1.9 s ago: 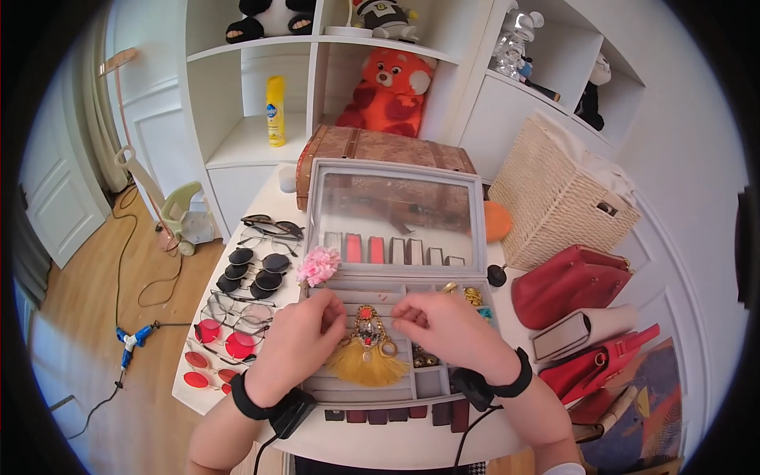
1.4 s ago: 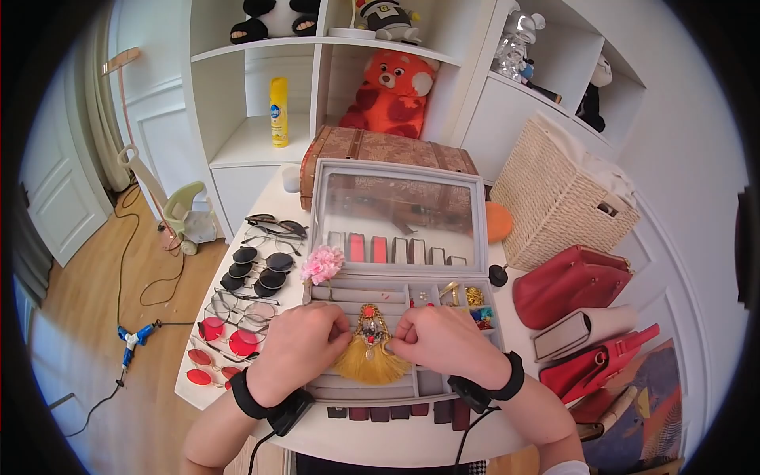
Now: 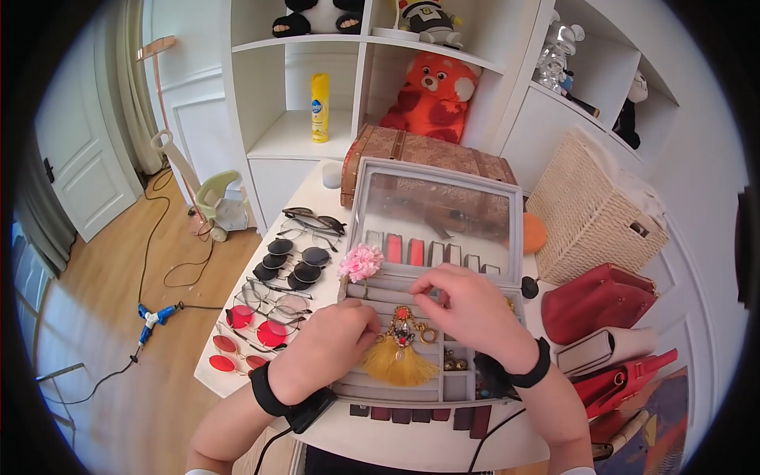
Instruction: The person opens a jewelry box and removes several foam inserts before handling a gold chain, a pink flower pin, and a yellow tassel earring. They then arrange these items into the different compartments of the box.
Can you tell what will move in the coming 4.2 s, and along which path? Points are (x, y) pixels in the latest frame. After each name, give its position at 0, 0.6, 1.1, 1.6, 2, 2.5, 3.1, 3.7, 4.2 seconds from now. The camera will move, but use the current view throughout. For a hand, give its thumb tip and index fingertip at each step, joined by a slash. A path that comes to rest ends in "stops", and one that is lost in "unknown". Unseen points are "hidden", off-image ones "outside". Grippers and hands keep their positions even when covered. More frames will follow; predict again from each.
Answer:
yellow tassel earring: (399, 349) (399, 349) (399, 349) (399, 349) (399, 349) (399, 349) (399, 349) (381, 358) (384, 357)
gold chain with ring ends: (411, 323) (413, 325) (419, 325) (415, 324) (408, 322) (415, 322) (396, 328) (377, 331) (385, 324)
left hand: (372, 333)/(370, 330) (378, 335)/(371, 327) (382, 345)/(388, 336) (387, 343)/(374, 332) (374, 326)/(361, 321) (375, 334)/(384, 327) (363, 333)/(362, 326) (365, 328)/(360, 323) (374, 326)/(364, 321)
right hand: (422, 300)/(421, 296) (496, 286)/(495, 278) (535, 287)/(532, 286) (538, 287)/(534, 285) (536, 287)/(531, 288) (523, 292)/(524, 296) (450, 331)/(442, 323) (396, 346)/(389, 341) (395, 336)/(391, 336)

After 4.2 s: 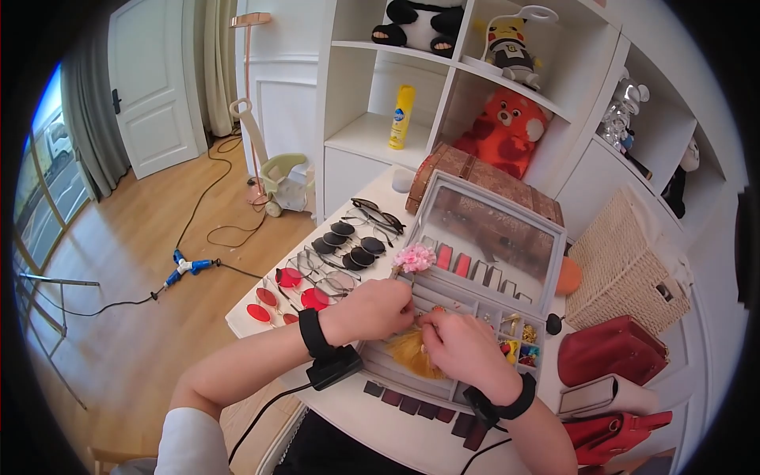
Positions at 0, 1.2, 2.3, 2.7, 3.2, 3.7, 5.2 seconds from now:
gold chain with ring ends: (422, 317) (426, 315) (425, 313) (425, 314) (429, 317) (437, 318) (441, 317)
right hand: (429, 328)/(424, 329) (432, 333)/(421, 328) (425, 336)/(414, 331) (425, 345)/(410, 344) (422, 346)/(404, 337) (433, 368)/(415, 371) (510, 326)/(505, 315)

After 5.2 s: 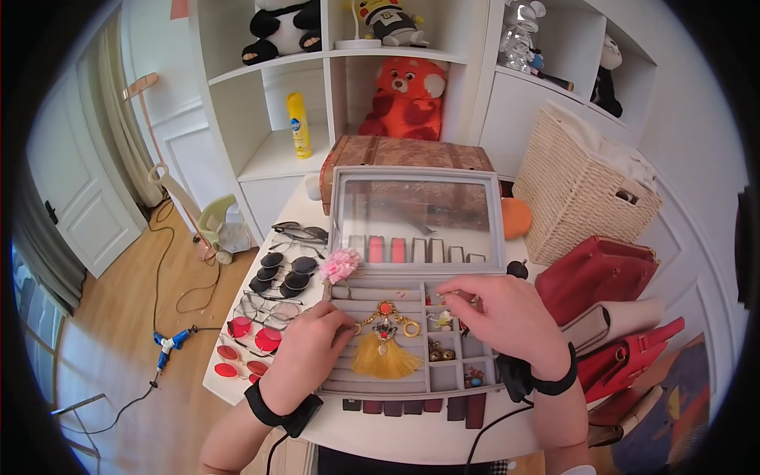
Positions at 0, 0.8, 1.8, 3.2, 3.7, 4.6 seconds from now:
gold chain with ring ends: (386, 313) (391, 316) (401, 318) (388, 312) (376, 315) (385, 311)
left hand: (348, 334)/(350, 323) (371, 326)/(372, 312) (387, 312)/(380, 304) (356, 331)/(350, 321) (352, 332)/(350, 324) (329, 360)/(335, 345)
right hand: (454, 302)/(446, 292) (430, 330)/(415, 316) (416, 334)/(426, 323) (414, 317)/(409, 300) (382, 314)/(376, 300) (428, 296)/(423, 275)

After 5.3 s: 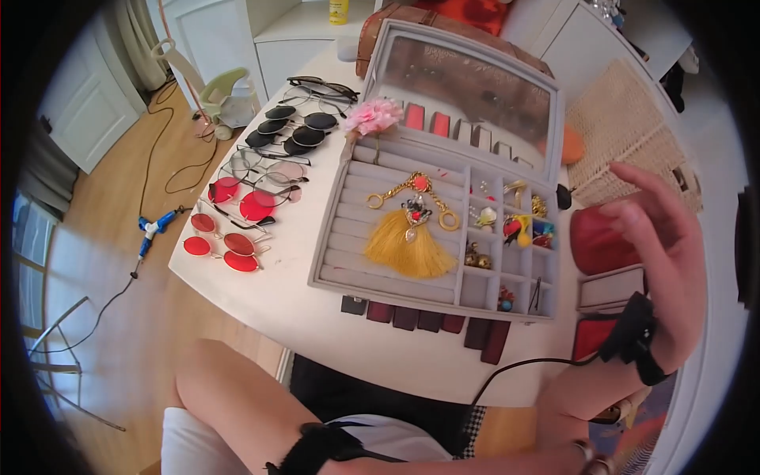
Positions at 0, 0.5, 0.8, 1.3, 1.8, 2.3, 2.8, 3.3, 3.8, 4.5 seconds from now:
black hairpin: (533, 296) (533, 296) (533, 296) (533, 296) (533, 296) (531, 295) (540, 240) (443, 208) (403, 192) (402, 197)
black hairpin: (539, 296) (539, 296) (539, 296) (539, 296) (539, 296) (535, 294) (544, 238) (449, 209) (437, 203) (438, 203)
left hand: outside (317, 419)/(329, 427) (376, 134)/(391, 122) outside outside outside (518, 137)/(514, 113) (440, 219)/(438, 207) (384, 195)/(387, 187) (383, 204)/(383, 196)
right hand: (622, 209)/(614, 171) (631, 225)/(625, 181) (604, 231)/(605, 212) (594, 229)/(592, 219) (562, 285)/(560, 269) (543, 285)/(543, 276) (555, 231)/(558, 224) (466, 204)/(463, 203) (447, 205)/(453, 200) (446, 204)/(461, 204)

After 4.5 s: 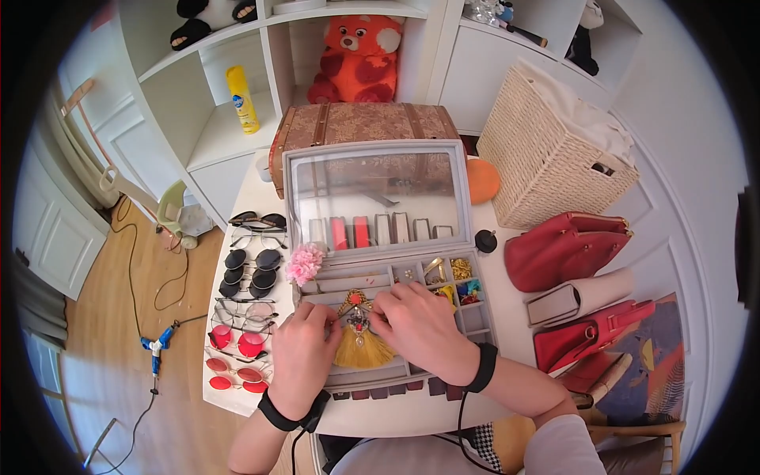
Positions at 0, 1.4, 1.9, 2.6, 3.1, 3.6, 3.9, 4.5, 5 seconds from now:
left hand: (332, 327)/(330, 323) (319, 334)/(316, 316) (328, 336)/(327, 317) (333, 331)/(329, 324) (335, 333)/(336, 324) (362, 463)/(373, 454) (342, 452)/(384, 406) outside/(584, 457) outside/(564, 450)
right hand: (375, 314)/(386, 310) (392, 320)/(397, 314) (393, 325)/(392, 319) (389, 328)/(388, 316) (388, 334)/(387, 324) (477, 426)/(467, 414) (475, 443)/(462, 433) (465, 433)/(459, 421) (467, 425)/(460, 418)

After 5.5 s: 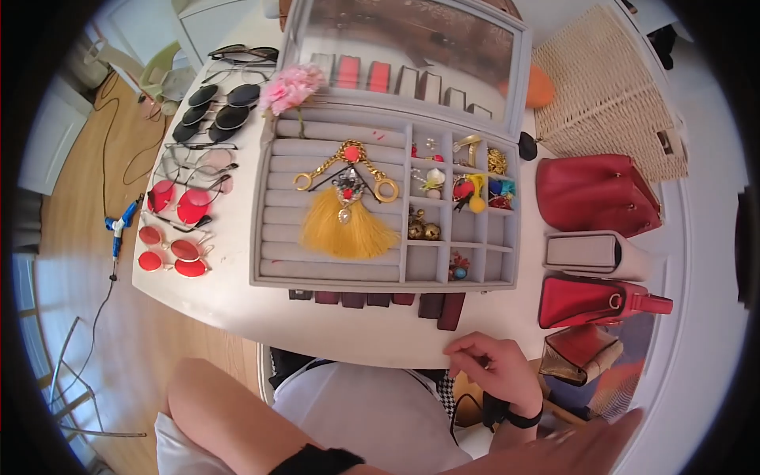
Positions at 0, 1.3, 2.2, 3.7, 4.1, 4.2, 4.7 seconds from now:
small pale green and white earring: (431, 182) (431, 182) (431, 182) (429, 177) (416, 148) (409, 156) (372, 163)
left hand: outside/(640, 416) (329, 348)/(335, 337) (481, 397)/(477, 387) (356, 367)/(363, 362) (356, 365)/(362, 360) (358, 369)/(360, 360) (354, 363)/(361, 358)
right hand: (457, 357)/(451, 351) (476, 355)/(477, 351) (493, 359)/(488, 356) (437, 191)/(448, 189) (424, 160)/(433, 162) (424, 163)/(434, 160) (387, 166)/(391, 152)

